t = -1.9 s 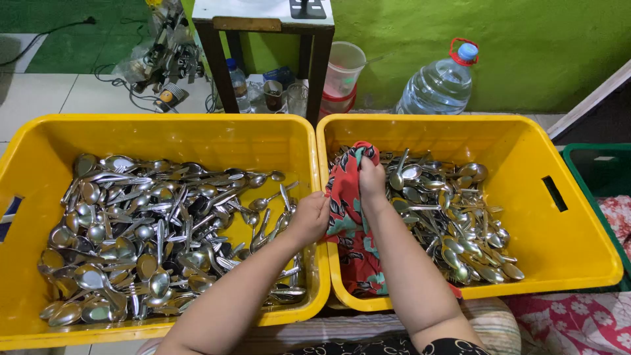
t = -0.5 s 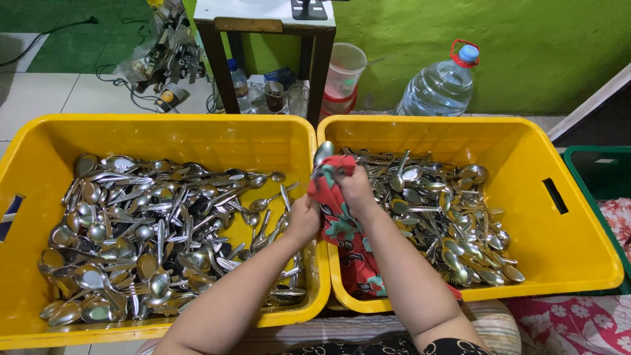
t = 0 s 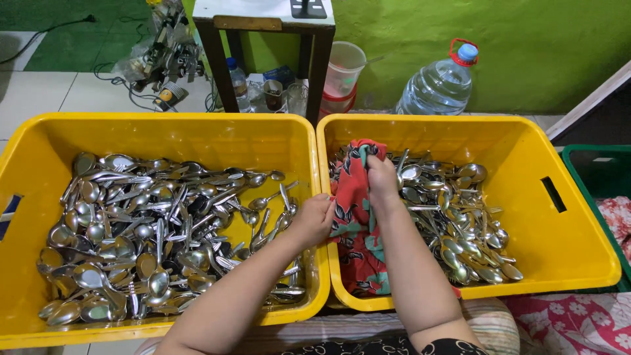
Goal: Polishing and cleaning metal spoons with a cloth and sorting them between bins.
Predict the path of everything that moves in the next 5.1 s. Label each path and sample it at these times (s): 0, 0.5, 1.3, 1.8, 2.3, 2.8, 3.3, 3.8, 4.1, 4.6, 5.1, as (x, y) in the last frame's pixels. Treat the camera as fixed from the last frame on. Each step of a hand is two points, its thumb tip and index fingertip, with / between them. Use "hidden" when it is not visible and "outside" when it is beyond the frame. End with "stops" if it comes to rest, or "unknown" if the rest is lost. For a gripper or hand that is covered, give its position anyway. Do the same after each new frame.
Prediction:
red floral cloth: (355, 212) (346, 210) (351, 211) (345, 212) (347, 212) (347, 210) (354, 209) (346, 223) (345, 227) (341, 213) (342, 211)
metal spoon: hidden hidden (351, 151) (345, 146) (354, 148) (368, 142) (384, 139) (335, 156) (292, 180) (313, 169) (310, 185)
left hand: (335, 202)/(330, 220) (330, 204)/(331, 220) (334, 214)/(330, 205) (319, 194)/(324, 200) (327, 195)/(324, 202) (338, 206)/(334, 186) (332, 202)/(331, 187) (310, 184)/(307, 165) (285, 165)/(285, 167) (294, 173)/(285, 171) (313, 187)/(314, 189)
right hand: (359, 154)/(360, 152) (362, 156)/(352, 160) (346, 160)/(352, 153) (334, 160)/(336, 161) (345, 162)/(347, 158) (345, 165)/(343, 152) (362, 153)/(363, 157) (343, 193)/(333, 182) (327, 212)/(325, 203) (338, 164)/(342, 153) (330, 177)/(334, 166)

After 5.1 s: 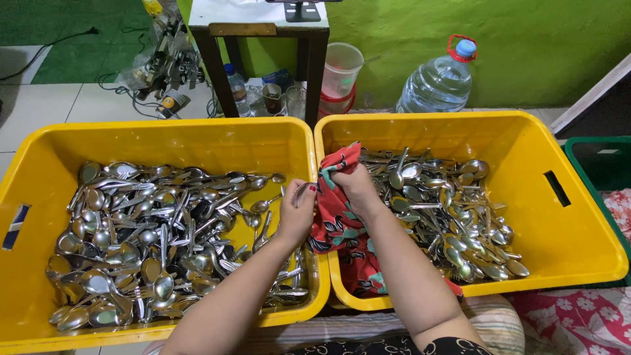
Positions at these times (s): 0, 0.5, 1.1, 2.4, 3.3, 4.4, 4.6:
red floral cloth: (340, 212) (342, 215) (355, 214) (350, 187) (355, 185) (375, 168) (366, 167)
metal spoon: (308, 187) (321, 184) (325, 183) hidden hidden hidden hidden
left hand: (312, 189)/(313, 191) (319, 195)/(319, 195) (315, 195)/(316, 195) (289, 248)/(274, 242) (273, 207)/(272, 193) (280, 198)/(282, 197) (270, 190)/(272, 189)
right hand: (328, 178)/(331, 168) (332, 173)/(336, 166) (351, 161)/(356, 154) (370, 160)/(366, 158) (374, 156)/(367, 167) (372, 149)/(370, 155) (353, 148)/(350, 154)

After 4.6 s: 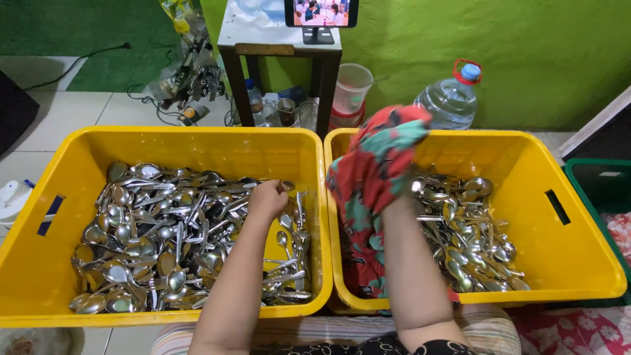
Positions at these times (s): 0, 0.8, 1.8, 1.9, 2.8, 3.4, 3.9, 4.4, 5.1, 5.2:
red floral cloth: (373, 177) (379, 182) (366, 195) (358, 193) (344, 207) (341, 205) (350, 211) (340, 198) (348, 211) (349, 211)
metal spoon: hidden hidden (278, 172) (288, 169) hidden hidden hidden (327, 165) hidden hidden
left hand: (283, 195)/(285, 195) (286, 202)/(287, 205) (271, 176)/(277, 170) (279, 173)/(284, 166) (326, 203)/(332, 212) (322, 205)/(324, 213) (327, 202)/(328, 215) (317, 194)/(320, 207) (330, 206)/(319, 223) (330, 209)/(320, 224)
right hand: (362, 159)/(359, 164) (414, 150)/(413, 142) (377, 158)/(371, 158) (362, 161)/(357, 159) (339, 170)/(327, 173) (328, 178)/(340, 177) (350, 164)/(346, 176) (338, 175)/(334, 167) (330, 183)/(338, 171) (334, 181)/(338, 172)

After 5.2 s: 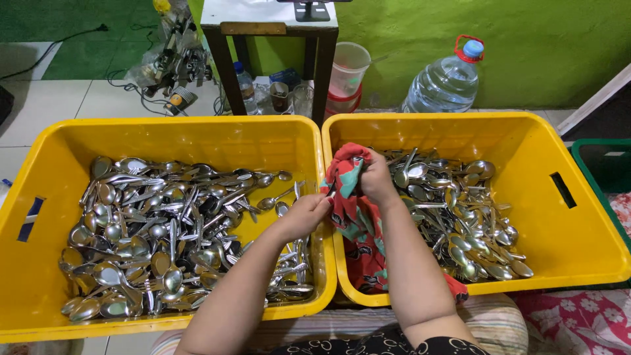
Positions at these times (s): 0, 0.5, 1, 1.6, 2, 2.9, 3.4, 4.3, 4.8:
red floral cloth: (351, 202) (349, 197) (341, 194) (341, 189) (344, 193) (346, 203) (342, 190) (352, 200) (341, 195)
metal spoon: hidden hidden (324, 152) (337, 146) (343, 143) (306, 179) (311, 179) (325, 182) (318, 185)
left hand: (330, 201)/(320, 216) (325, 193)/(326, 209) (316, 188)/(318, 203) (346, 207)/(310, 158) (342, 202)/(321, 190) (299, 169)/(301, 171) (309, 181)/(303, 180) (316, 188)/(313, 184) (314, 190)/(310, 185)
right hand: (333, 171)/(338, 161) (357, 153)/(352, 159) (330, 178)/(329, 178) (339, 155)/(338, 168) (345, 154)/(345, 170) (317, 202)/(323, 197) (334, 170)/(337, 170) (347, 161)/(350, 157) (327, 169)/(329, 163)

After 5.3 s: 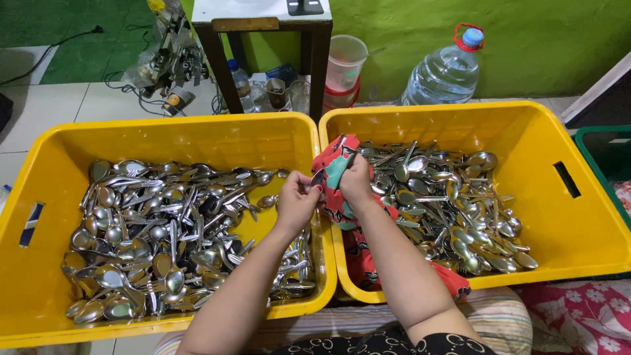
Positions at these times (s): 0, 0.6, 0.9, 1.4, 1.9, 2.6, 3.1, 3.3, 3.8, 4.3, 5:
red floral cloth: (338, 189) (348, 196) (346, 193) (356, 191) (343, 178) (343, 179) (343, 179) (343, 181) (344, 181) (343, 181) (338, 178)
metal spoon: hidden hidden hidden hidden hidden hidden (301, 204) (299, 198) (297, 185) (291, 185) (287, 165)
left hand: (318, 187)/(313, 183) (332, 201)/(328, 195) (326, 196)/(323, 194) (292, 190)/(279, 188) (310, 243)/(298, 241) (305, 242)/(298, 242) (308, 216)/(306, 214) (304, 210)/(304, 203) (300, 196)/(296, 184) (290, 187)/(298, 178) (289, 164)/(296, 170)
right hand: (331, 167)/(332, 162) (359, 159)/(348, 160) (348, 161)/(343, 155) (382, 141)/(374, 137) (346, 158)/(351, 153) (351, 154)/(349, 150) (354, 152)/(350, 150) (355, 150)/(349, 149) (357, 145)/(348, 146) (359, 140)/(346, 145) (346, 146)/(326, 153)

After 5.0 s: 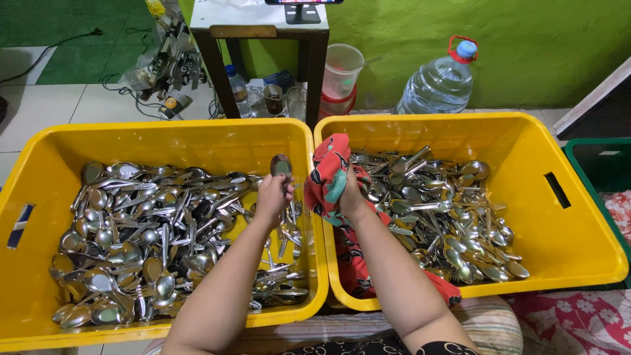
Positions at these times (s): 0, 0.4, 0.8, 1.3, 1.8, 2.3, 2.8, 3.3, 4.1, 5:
red floral cloth: (330, 187) (330, 188) (330, 192) (331, 190) (331, 187) (333, 186) (339, 189) (339, 187) (336, 196) (343, 204)
metal spoon: (281, 173) (258, 173) (279, 176) hidden hidden hidden hidden hidden (334, 147) hidden
left hand: (283, 172)/(290, 177) (268, 175)/(254, 161) (285, 173)/(288, 174) (317, 194)/(314, 170) (317, 187)/(318, 174) (318, 187)/(317, 176) (327, 188)/(318, 187) (326, 195)/(317, 170) (321, 204)/(326, 203) (328, 205)/(331, 217)
right hand: (339, 156)/(320, 162) (333, 164)/(314, 170) (307, 195)/(305, 186) (305, 188)/(313, 177) (326, 171)/(329, 183) (328, 171)/(325, 182) (333, 168)/(328, 171) (351, 161)/(350, 161) (334, 166)/(332, 172) (346, 165)/(336, 157)

